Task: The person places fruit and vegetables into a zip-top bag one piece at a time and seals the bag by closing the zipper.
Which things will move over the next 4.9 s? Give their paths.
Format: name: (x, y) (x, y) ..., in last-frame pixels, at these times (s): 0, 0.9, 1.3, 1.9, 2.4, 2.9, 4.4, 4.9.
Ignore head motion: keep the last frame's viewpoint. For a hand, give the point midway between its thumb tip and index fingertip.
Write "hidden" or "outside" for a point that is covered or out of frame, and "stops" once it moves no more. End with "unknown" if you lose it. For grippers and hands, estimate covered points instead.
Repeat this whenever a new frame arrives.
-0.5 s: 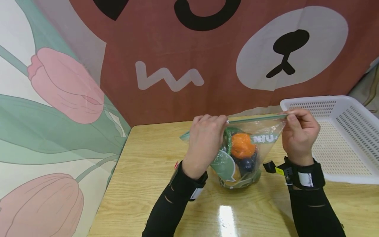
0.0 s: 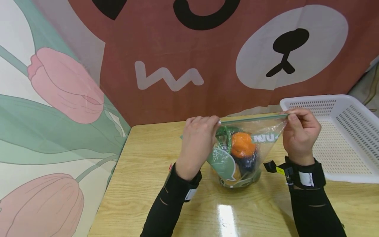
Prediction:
clear zip-top bag with green monster print, filled with produce: (237, 150) (237, 150) (237, 150) (236, 150) (237, 150) (236, 151) (237, 148) (228, 160)
left hand: (221, 125) (209, 127) (209, 121) (211, 126) (206, 128) (199, 131) (226, 156) (213, 149)
right hand: (291, 113) (293, 114) (295, 114) (295, 114) (296, 114) (298, 115) (256, 141) (243, 145)

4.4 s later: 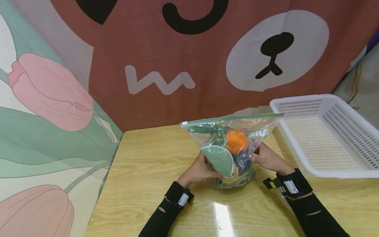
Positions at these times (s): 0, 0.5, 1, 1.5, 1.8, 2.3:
clear zip-top bag with green monster print, filled with produce: (230, 150) (222, 162) (216, 158) (218, 161) (219, 159) (219, 157)
left hand: (220, 158) (207, 152) (195, 149) (200, 153) (198, 154) (196, 151)
right hand: (248, 143) (236, 147) (230, 148) (235, 156) (236, 156) (239, 152)

